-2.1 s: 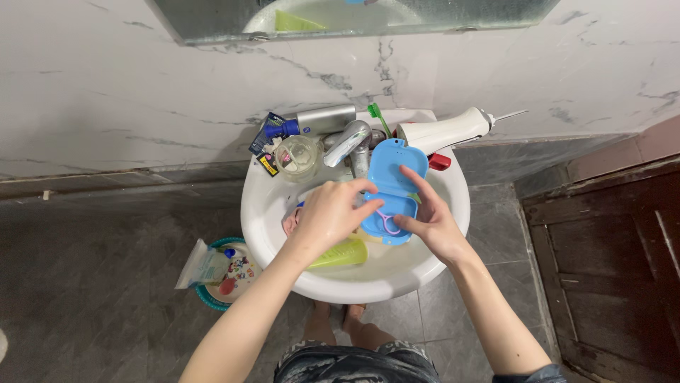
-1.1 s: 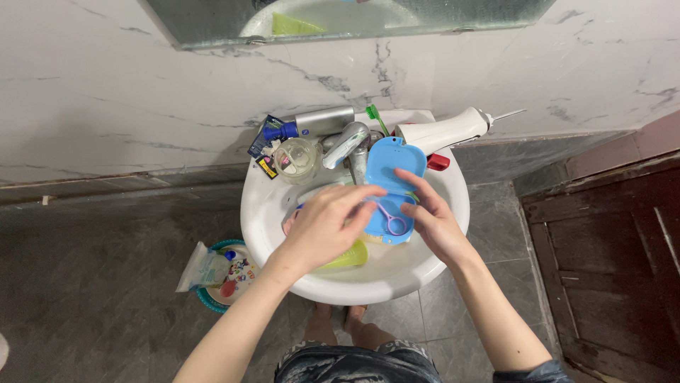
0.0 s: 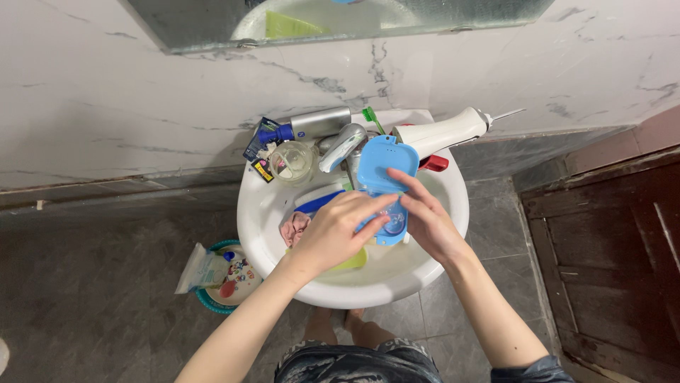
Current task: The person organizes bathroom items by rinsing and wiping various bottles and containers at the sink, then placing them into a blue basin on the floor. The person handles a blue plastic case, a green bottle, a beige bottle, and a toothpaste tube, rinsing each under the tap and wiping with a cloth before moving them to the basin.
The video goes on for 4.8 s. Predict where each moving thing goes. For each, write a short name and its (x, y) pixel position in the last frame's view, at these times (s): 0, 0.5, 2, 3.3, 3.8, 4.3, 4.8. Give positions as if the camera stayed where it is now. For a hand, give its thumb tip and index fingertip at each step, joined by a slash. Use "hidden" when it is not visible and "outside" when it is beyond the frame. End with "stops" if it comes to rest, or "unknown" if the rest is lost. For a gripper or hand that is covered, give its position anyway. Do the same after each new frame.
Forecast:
blue plastic hinged case: (386, 190) (385, 195) (377, 199) (376, 209) (372, 211) (368, 213) (357, 211)
small purple ring-handled hook: (392, 223) (380, 214) hidden (387, 219) hidden hidden hidden
left hand: (386, 220)/(393, 198) (357, 206)/(348, 192) (388, 242)/(391, 220) (340, 203)/(358, 189) (348, 207)/(352, 190) (345, 211)/(349, 190) (331, 225)/(334, 202)
right hand: (403, 199)/(389, 173) (392, 224)/(389, 175) (407, 192)/(380, 183) (416, 187)/(390, 183) (402, 211)/(387, 181) (388, 213)/(381, 197) (374, 214)/(363, 199)

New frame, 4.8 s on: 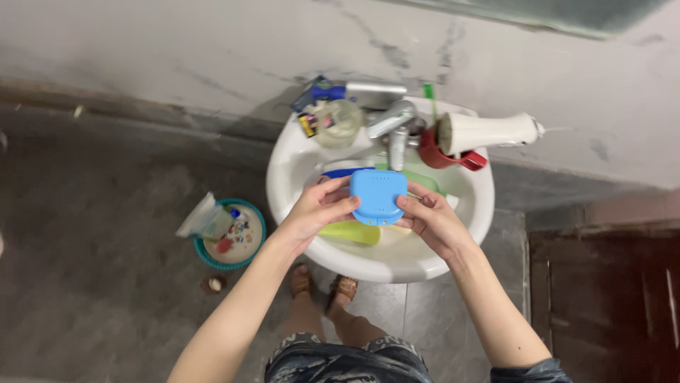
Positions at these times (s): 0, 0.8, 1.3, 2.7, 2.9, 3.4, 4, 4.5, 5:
blue plastic hinged case: (378, 197) (166, 249) (193, 271) (235, 253) (235, 253) (235, 253) (235, 253) (235, 253) hidden
lime green tube with white back label: (350, 231) (350, 231) (350, 231) (350, 231) (350, 231) (350, 231) (350, 231) (302, 252) (318, 243)
left hand: (358, 201)/(362, 180) (120, 260)/(135, 248) (167, 275)/(172, 272) (177, 273)/(180, 268) (165, 256)/(168, 251) (203, 233)/(207, 225) (313, 256)/(316, 247) (327, 257)/(323, 251) (344, 214)/(339, 221)
right hand: (401, 199)/(391, 183) (158, 252)/(167, 237) (185, 264)/(196, 257) (206, 243)/(206, 236) (182, 240)/(178, 232) (244, 236)/(246, 224) (353, 267)/(351, 233) (339, 257)/(340, 224) (342, 246)/(339, 195)

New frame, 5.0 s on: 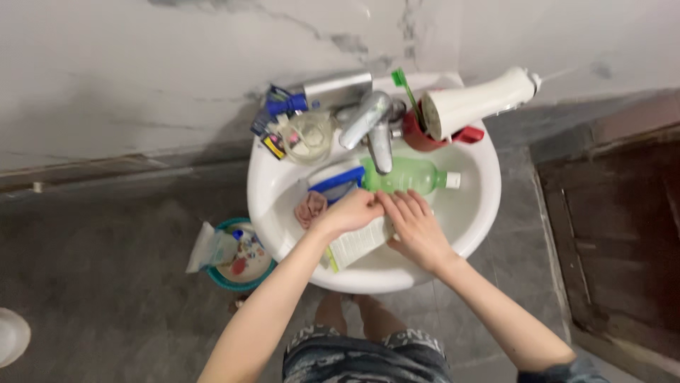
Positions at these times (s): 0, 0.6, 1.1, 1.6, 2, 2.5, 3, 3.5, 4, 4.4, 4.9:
lime green tube with white back label: (359, 243) (353, 221) (352, 212) (367, 212) (375, 203) (369, 211) (351, 202) stops
chrome faucet lever: (364, 119) (345, 128) (351, 128) (357, 129) stops
left hand: (383, 208)/(376, 216) (358, 168)/(349, 160) (360, 167)/(361, 157) (361, 187)/(367, 182) (373, 167)/(367, 172) (352, 246)/(353, 191) (334, 228)/(330, 184) (332, 230)/(339, 183) (329, 221)/(339, 181) (343, 214)/(339, 195) (339, 193)/(336, 192)
right hand: (392, 245)/(382, 193) (375, 245)/(375, 197) (371, 234)/(369, 187) (386, 234)/(387, 189) (387, 231)/(388, 182) (390, 234)/(380, 191) (378, 219)/(374, 180) (377, 228)/(378, 186) (373, 227)/(377, 181) (385, 205)/(385, 179) (379, 201)/(385, 178)

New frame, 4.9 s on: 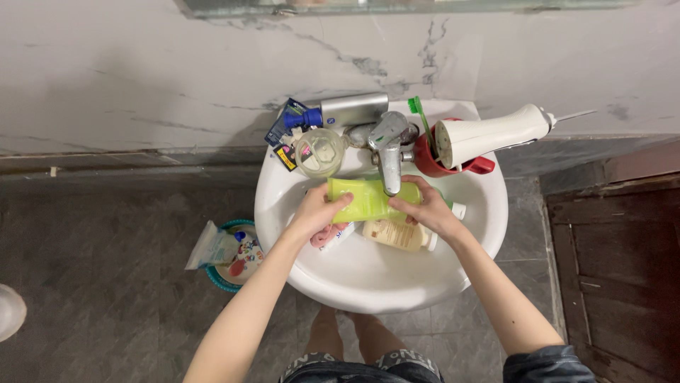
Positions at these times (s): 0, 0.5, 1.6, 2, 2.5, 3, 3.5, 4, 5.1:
lime green tube with white back label: (370, 200) (368, 206) (365, 207) (365, 209) (358, 205) (359, 205) (358, 207) (367, 209) (373, 214)
left hand: (353, 194)/(351, 194) (349, 196)/(351, 195) (336, 198)/(344, 198) (341, 197)/(351, 198) (334, 199)/(342, 199) (334, 196)/(340, 200) (333, 196)/(341, 200) (337, 194)/(345, 201) (336, 221)/(362, 196)
right hand: (392, 205)/(400, 184) (380, 234)/(386, 189) (376, 227)/(386, 193) (378, 224)/(383, 194) (387, 216)/(393, 188) (392, 198)/(392, 186) (400, 196)/(390, 191) (392, 208)/(392, 192) (399, 196)/(393, 196)

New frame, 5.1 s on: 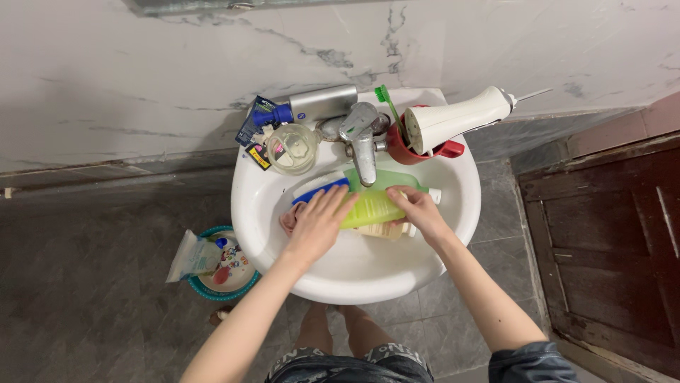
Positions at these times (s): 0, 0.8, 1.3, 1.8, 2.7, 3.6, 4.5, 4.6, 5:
lime green tube with white back label: (367, 210) (347, 211) (350, 212) (347, 206) (342, 207) stops
left hand: (329, 218)/(354, 192) (327, 204)/(324, 200) (311, 192)/(327, 197) (335, 210)/(320, 193) (314, 207)/(316, 199) (310, 206)/(314, 202) stops
right hand: (392, 191)/(386, 191) (381, 202)/(385, 190) (386, 197)/(387, 194) (381, 207)/(390, 191) (390, 197)/(383, 188) (390, 201)/(385, 178) (380, 198)/(374, 190) stops

